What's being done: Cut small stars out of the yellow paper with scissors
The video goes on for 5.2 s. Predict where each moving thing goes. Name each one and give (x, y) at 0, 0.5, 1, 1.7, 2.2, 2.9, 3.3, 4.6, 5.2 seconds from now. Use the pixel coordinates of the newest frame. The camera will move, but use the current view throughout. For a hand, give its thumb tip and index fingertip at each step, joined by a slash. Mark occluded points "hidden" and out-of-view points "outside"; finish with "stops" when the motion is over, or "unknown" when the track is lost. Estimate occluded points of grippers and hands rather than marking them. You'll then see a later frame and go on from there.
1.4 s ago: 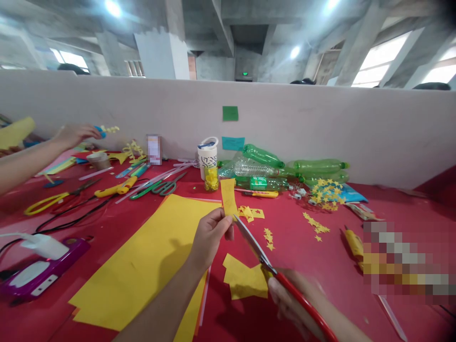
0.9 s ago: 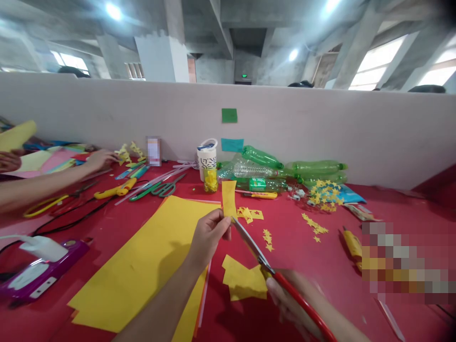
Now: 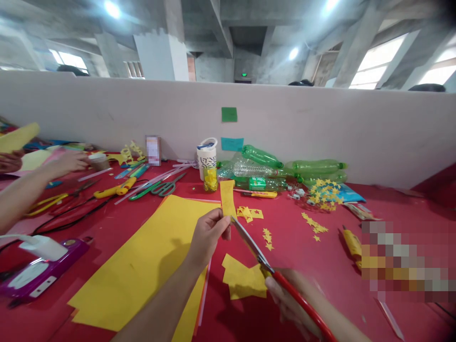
yellow paper strip: (228, 199) (219, 203) (217, 211) (218, 208) (229, 200) (234, 199) (245, 205) (247, 212) (244, 207)
left hand: (230, 217)/(226, 230) (231, 219)/(232, 232) (235, 223)/(237, 239) (233, 222)/(234, 235) (227, 216)/(227, 229) (233, 219)/(234, 230) (230, 218)/(229, 229) (230, 220)/(227, 231) (228, 218)/(226, 225)
right hand: (260, 274)/(279, 298) (262, 276)/(274, 300) (259, 281)/(269, 300) (256, 273)/(273, 296) (260, 276)/(274, 298) (260, 272)/(275, 294) (259, 277)/(273, 299) (259, 277)/(277, 300) (260, 276)/(274, 294)

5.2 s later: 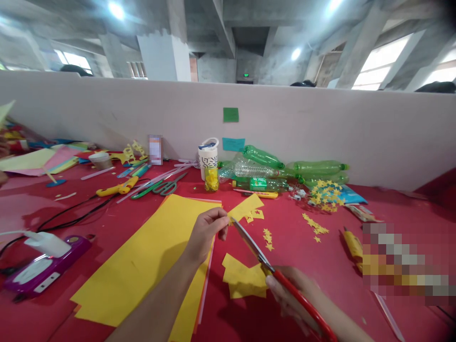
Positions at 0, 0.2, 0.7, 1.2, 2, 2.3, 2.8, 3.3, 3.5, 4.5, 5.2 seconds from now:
yellow paper strip: (245, 207) (244, 204) (239, 201) (239, 203) (240, 202) (249, 210) (250, 226) (247, 232) (247, 231) (241, 235) (247, 234)

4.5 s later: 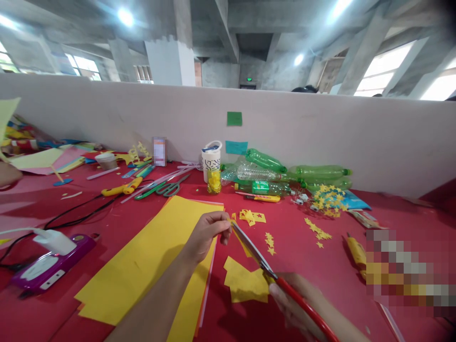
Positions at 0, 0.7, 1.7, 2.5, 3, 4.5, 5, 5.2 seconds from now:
red-handled scissors: (272, 275) (272, 274) (270, 272) (269, 270) (268, 269) (329, 240) (324, 238) (324, 240)
yellow paper strip: (244, 238) (249, 237) (256, 224) (254, 220) (249, 220) (285, 235) (277, 238) (277, 238)
left hand: (230, 223)/(230, 230) (230, 220)/(229, 229) (236, 222)/(235, 236) (237, 223)/(236, 236) (235, 223)/(235, 233) (276, 227)/(275, 240) unknown

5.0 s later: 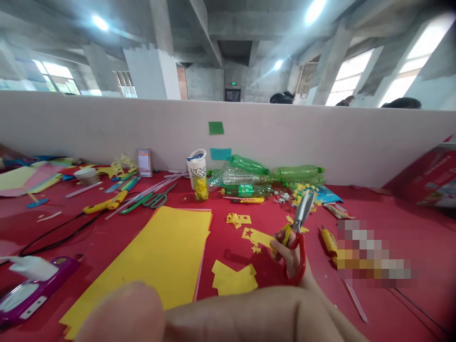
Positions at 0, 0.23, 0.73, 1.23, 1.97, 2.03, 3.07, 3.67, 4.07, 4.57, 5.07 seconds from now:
red-handled scissors: (296, 234) (296, 235) (304, 225) (278, 236) (276, 238) (272, 238) (253, 264) (252, 263) (252, 263) (252, 263) (254, 257)
yellow paper strip: (259, 237) (258, 238) (257, 226) (238, 240) (232, 248) (226, 242) (209, 234) (209, 235) (209, 234) (209, 235) (211, 226)
right hand: (271, 239)/(281, 241) (270, 240)/(281, 241) (272, 229)/(283, 229) (255, 245)/(262, 242) (255, 248)/(262, 250) (254, 249)/(262, 253) (245, 274)/(257, 281) (243, 272)/(255, 281) (242, 273)/(258, 282) (243, 272)/(258, 282) (245, 268)/(262, 277)

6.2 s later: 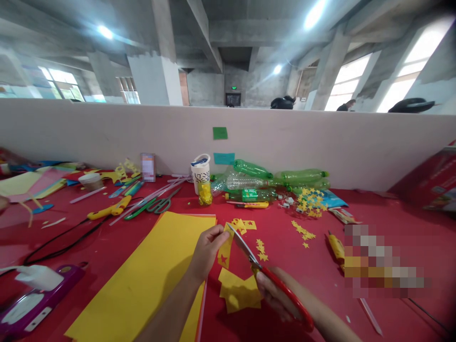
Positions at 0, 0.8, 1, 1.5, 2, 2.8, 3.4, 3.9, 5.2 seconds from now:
yellow paper strip: (225, 247) (229, 249) (229, 249) (229, 248) (227, 249) (226, 239) (210, 228) (208, 226) (209, 221)
left hand: (230, 233)/(226, 244) (228, 233)/(218, 247) (227, 234)/(218, 247) (228, 233)/(221, 247) (228, 234)/(226, 245) (246, 251)/(242, 255) (221, 229)/(225, 245) (220, 230)/(223, 247) (221, 231)/(220, 244)
right hand: (257, 271)/(266, 296) (252, 273)/(259, 299) (251, 274)/(258, 302) (250, 273)/(258, 302) (252, 274)/(262, 300) (259, 267)/(262, 295) (244, 279)/(256, 300) (253, 280)/(255, 297) (258, 278)/(258, 291)

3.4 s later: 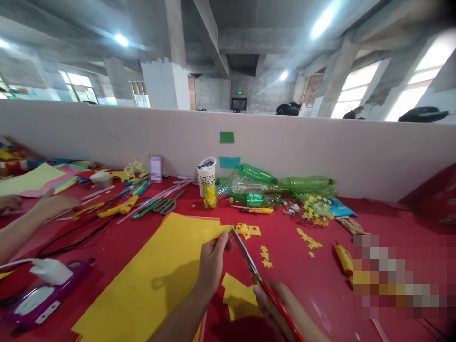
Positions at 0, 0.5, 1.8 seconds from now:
right hand: (249, 286)/(261, 308) (258, 287)/(260, 304) (263, 285)/(262, 298)

